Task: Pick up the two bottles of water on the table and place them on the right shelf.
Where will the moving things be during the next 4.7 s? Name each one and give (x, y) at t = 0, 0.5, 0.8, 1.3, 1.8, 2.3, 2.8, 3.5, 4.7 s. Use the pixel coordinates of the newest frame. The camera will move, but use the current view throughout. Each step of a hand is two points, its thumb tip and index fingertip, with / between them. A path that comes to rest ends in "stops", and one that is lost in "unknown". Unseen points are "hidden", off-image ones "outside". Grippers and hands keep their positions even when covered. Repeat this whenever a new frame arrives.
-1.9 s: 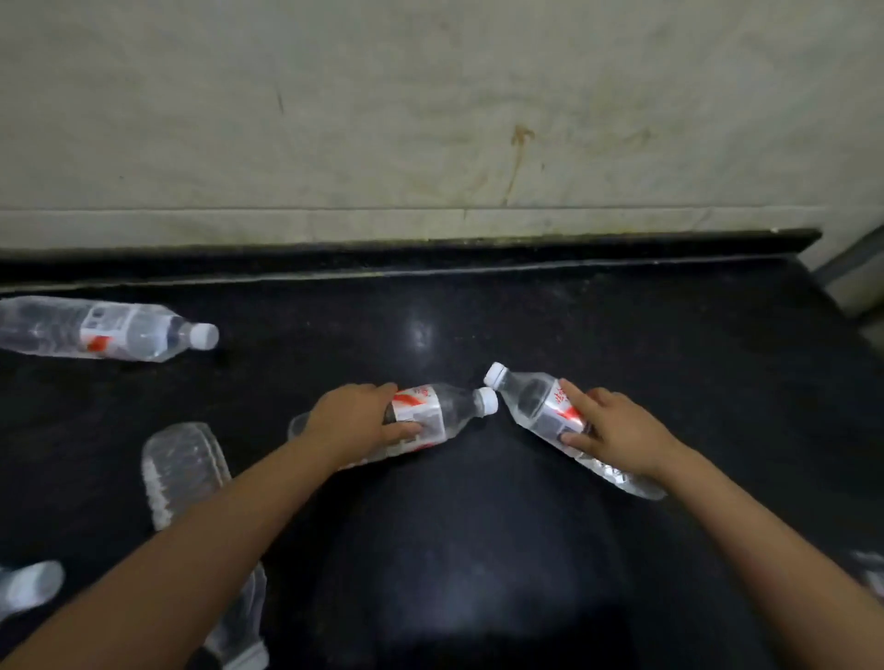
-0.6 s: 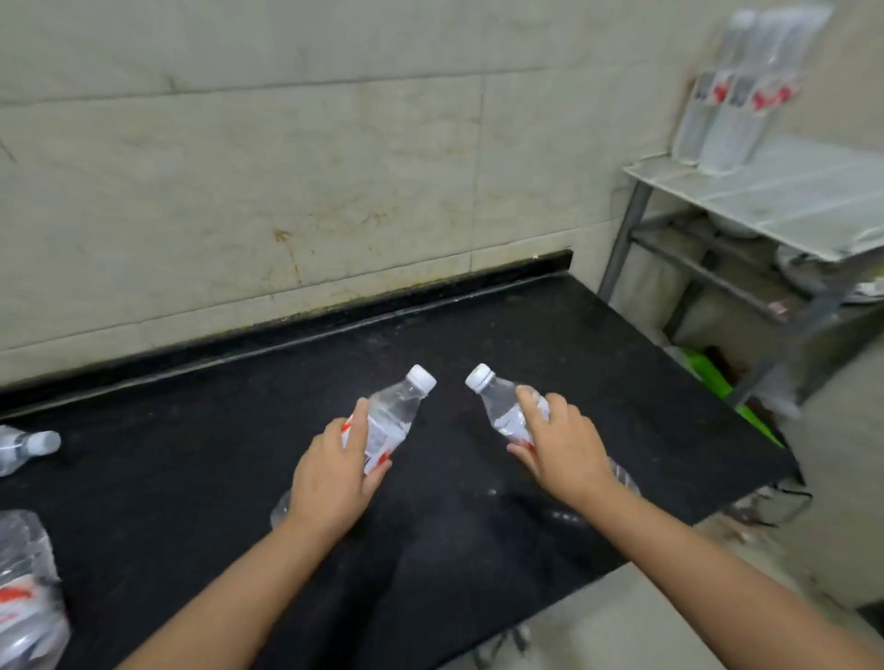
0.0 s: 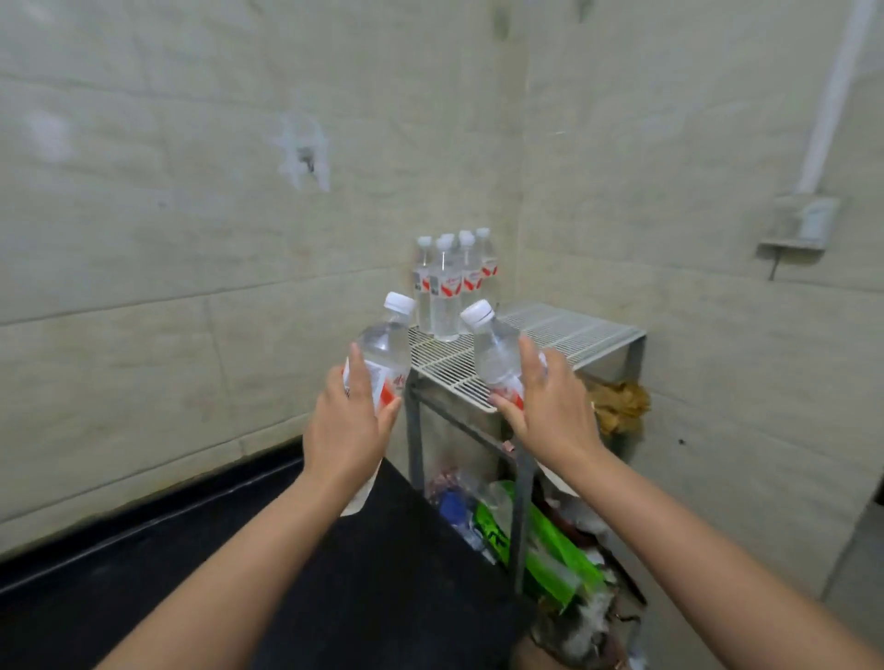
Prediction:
clear water bottle with white cap: (373, 398) (464, 289) (490, 281) (497, 284) (505, 285) (503, 287) (503, 289) (501, 275) (509, 274)
clear water bottle with white cap: (519, 394) (548, 280) (542, 286) (524, 282) (534, 281) (537, 279) (543, 280) (531, 276) (526, 267)
left hand: (395, 395)/(346, 342) (478, 285)/(447, 253) (502, 282)/(476, 255) (507, 283)/(478, 270) (515, 282)/(481, 259) (503, 245)/(486, 239) (507, 248)/(492, 236) (502, 237)/(488, 231) (468, 258)/(459, 256)
right hand: (488, 395)/(515, 334) (528, 279)/(549, 240) (529, 278)/(548, 250) (519, 277)/(530, 254) (530, 274)/(540, 253) (528, 236)/(532, 242) (530, 249)/(529, 246) (521, 240)/(513, 231) (503, 250)/(496, 244)

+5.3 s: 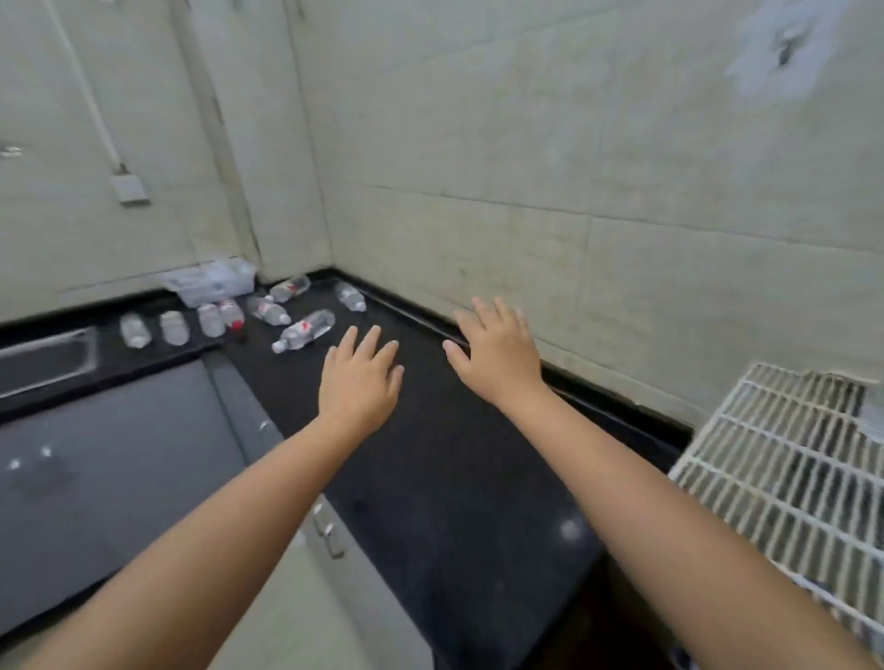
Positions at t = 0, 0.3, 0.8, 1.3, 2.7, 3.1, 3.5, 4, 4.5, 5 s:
clear water bottle with white cap: (268, 311) (268, 311) (268, 311) (268, 311) (302, 335) (301, 331) (292, 329) (296, 298) (348, 295) (611, 273)
clear water bottle with white cap: (304, 332) (304, 332) (304, 332) (304, 332) (324, 337) (337, 351) (315, 355) (288, 327) (314, 317) (679, 300)
left hand: (397, 363)/(391, 336) (232, 384)/(230, 358) (199, 387)/(200, 371) (214, 343)/(216, 335) (312, 318)/(320, 320) (310, 334)/(323, 315) (303, 331)/(314, 312) (298, 295)/(306, 264) (348, 289)/(359, 235) (631, 260)/(626, 198)
right hand: (447, 339)/(457, 306) (276, 367)/(294, 338) (251, 377)/(265, 360) (279, 330)/(293, 326) (323, 335)/(338, 330) (339, 340)/(364, 331) (321, 343)/(347, 332) (295, 321)/(319, 295) (335, 298)/(353, 252) (683, 270)/(806, 182)

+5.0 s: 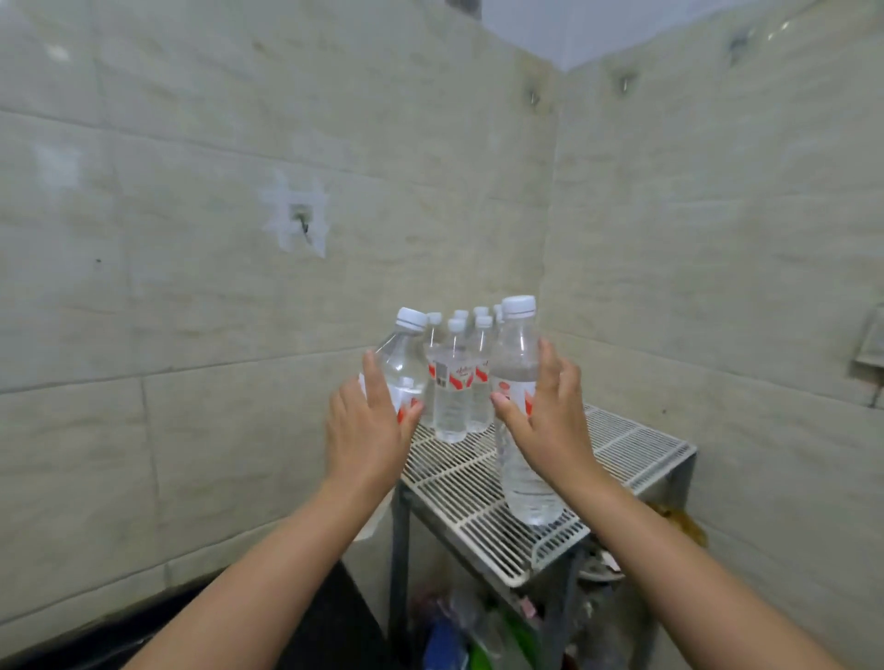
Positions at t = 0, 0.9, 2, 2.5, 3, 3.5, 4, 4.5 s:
clear water bottle with white cap: (389, 419) (487, 389) (497, 394) (501, 395) (499, 386) stops
clear water bottle with white cap: (525, 412) (548, 371) (563, 374) (564, 375) (549, 368) stops
left hand: (415, 400)/(358, 349) (493, 383)/(452, 367) (490, 338)/(472, 327) (491, 346)/(482, 331) (490, 336)/(478, 319) (481, 335)/(469, 319) (484, 348)/(474, 322) (427, 381)/(403, 358)
right hand: (491, 393)/(536, 330) (515, 374)/(533, 342) (528, 333)/(507, 330) (522, 344)/(516, 335) (507, 340)/(499, 331) (498, 336)/(488, 324) (499, 341)/(492, 311) (458, 353)/(442, 327)

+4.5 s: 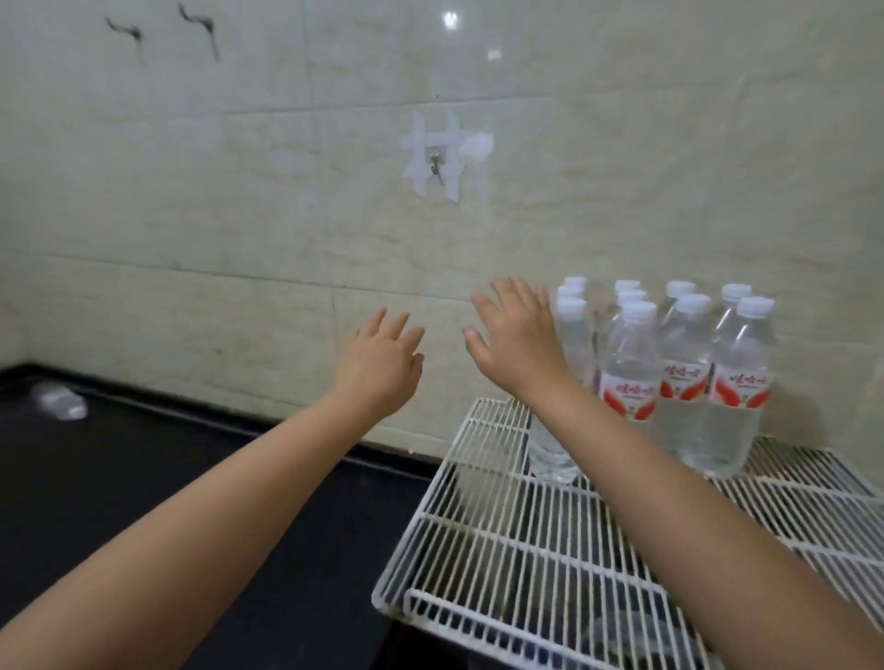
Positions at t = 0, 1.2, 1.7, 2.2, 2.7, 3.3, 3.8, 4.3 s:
left hand: (419, 347)/(417, 316) outside outside outside outside outside outside outside
right hand: (466, 326)/(474, 289) outside outside outside outside outside outside outside

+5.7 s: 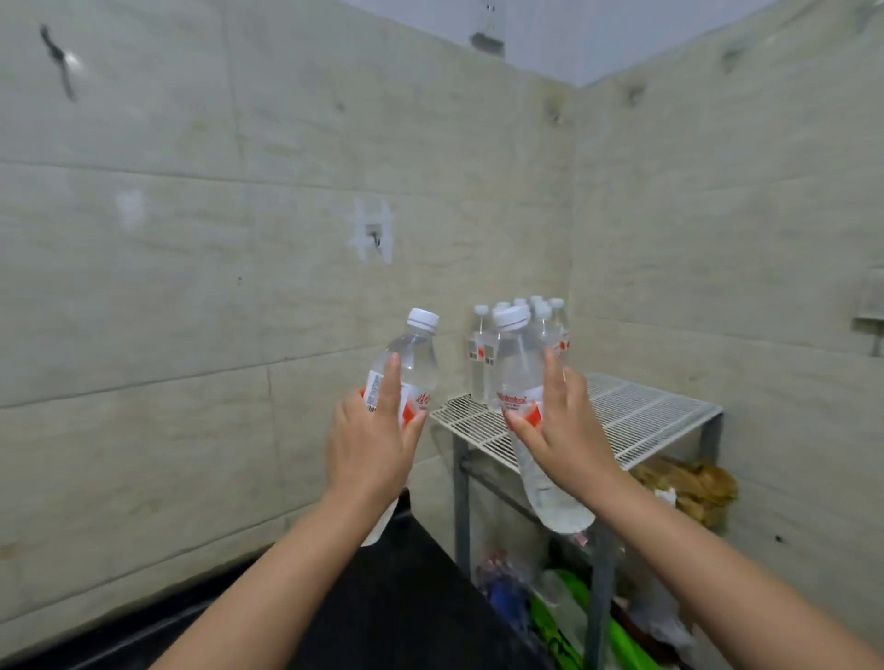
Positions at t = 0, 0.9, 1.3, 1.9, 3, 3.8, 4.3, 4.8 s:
clear water bottle with white cap: (396, 421) (590, 356) (596, 356) (605, 355) (602, 357) (574, 349) (586, 343) (597, 338)
clear water bottle with white cap: (536, 419) (625, 356) (623, 349) (631, 350) (633, 350) (597, 339) (598, 338) (614, 332)
left hand: (422, 403)/(386, 340) (600, 352)/(577, 328) (605, 352)/(591, 333) (594, 311)/(577, 295) (603, 315)/(586, 304) (567, 312)/(556, 304) (577, 307)/(565, 295) (538, 363)/(520, 351)
right hand: (505, 411)/(544, 340) (615, 352)/(630, 324) (621, 336)/(619, 328) (618, 314)/(597, 299) (610, 312)/(615, 308) (575, 308)/(572, 306) (580, 320)/(573, 294) (568, 347)/(552, 336)

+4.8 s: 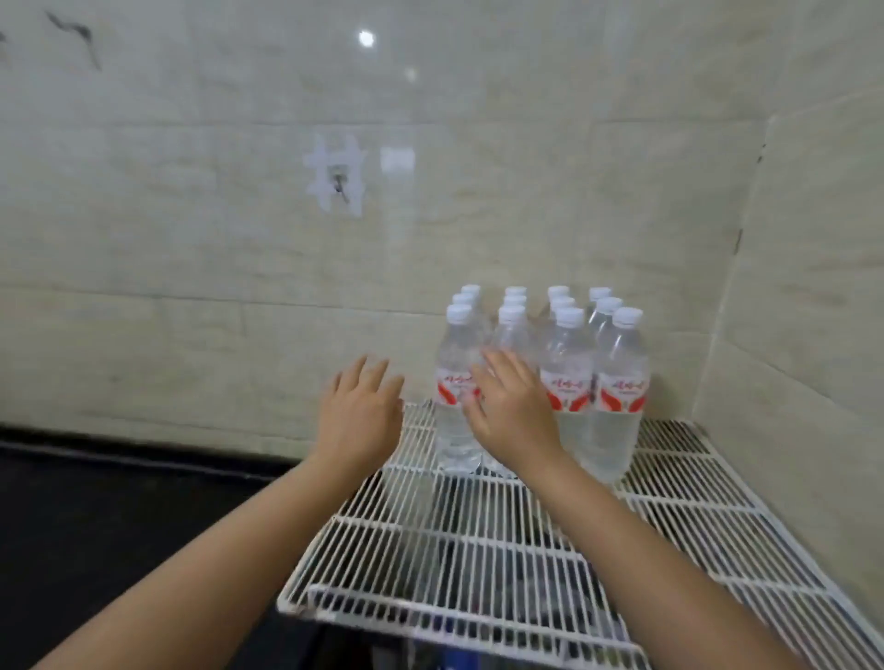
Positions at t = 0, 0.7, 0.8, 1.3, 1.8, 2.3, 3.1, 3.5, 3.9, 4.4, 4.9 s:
left hand: (395, 397)/(396, 369) outside outside outside outside outside outside outside outside outside outside
right hand: (464, 389)/(468, 361) outside outside outside outside outside outside outside outside outside outside

